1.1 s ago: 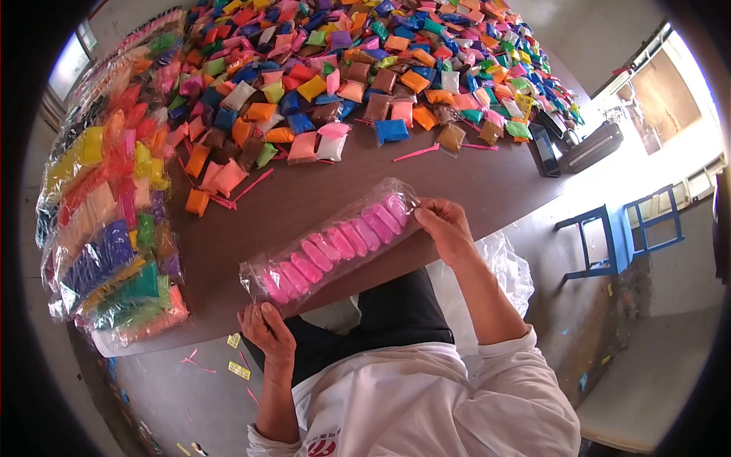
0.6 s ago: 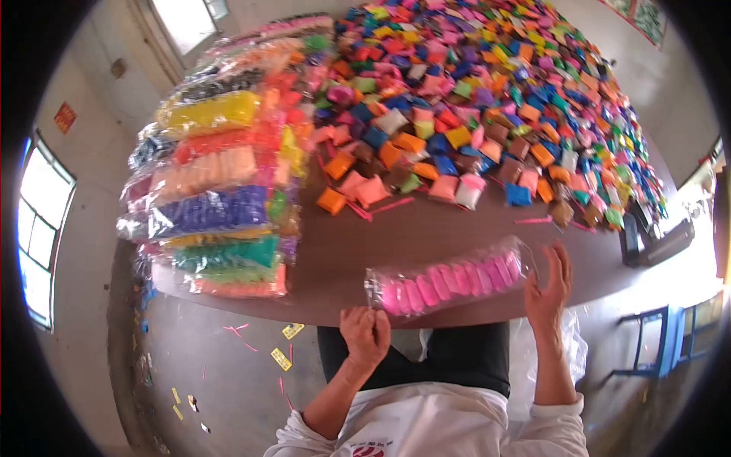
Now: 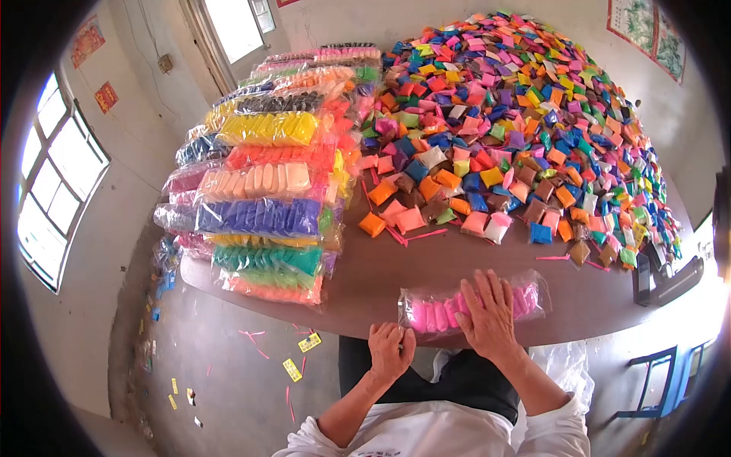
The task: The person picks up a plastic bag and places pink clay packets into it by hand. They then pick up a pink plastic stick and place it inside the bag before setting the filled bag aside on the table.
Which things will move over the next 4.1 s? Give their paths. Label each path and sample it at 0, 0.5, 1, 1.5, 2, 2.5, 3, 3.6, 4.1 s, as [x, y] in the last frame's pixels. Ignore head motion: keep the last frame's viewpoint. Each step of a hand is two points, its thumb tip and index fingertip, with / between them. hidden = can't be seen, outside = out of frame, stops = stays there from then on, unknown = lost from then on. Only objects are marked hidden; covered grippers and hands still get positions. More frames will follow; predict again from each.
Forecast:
clear plastic bag of pink clay packets: [473, 307] [476, 309] [477, 307] [481, 280] [465, 279] [465, 279] [472, 283] [472, 282] [491, 239]
left hand: [410, 330]/[403, 341] [410, 332]/[404, 340] [411, 333]/[405, 339] [412, 337]/[406, 342] [408, 341]/[401, 344] [409, 337]/[403, 343] [415, 333]/[411, 340] [424, 330]/[416, 342] [429, 312]/[419, 324]
right hand: [458, 314]/[467, 283] [443, 341]/[446, 309] [469, 325]/[458, 307] [478, 270]/[478, 266] [453, 250]/[461, 237] [446, 300]/[456, 255] [473, 311]/[480, 262] [475, 302]/[475, 267] [498, 254]/[496, 239]

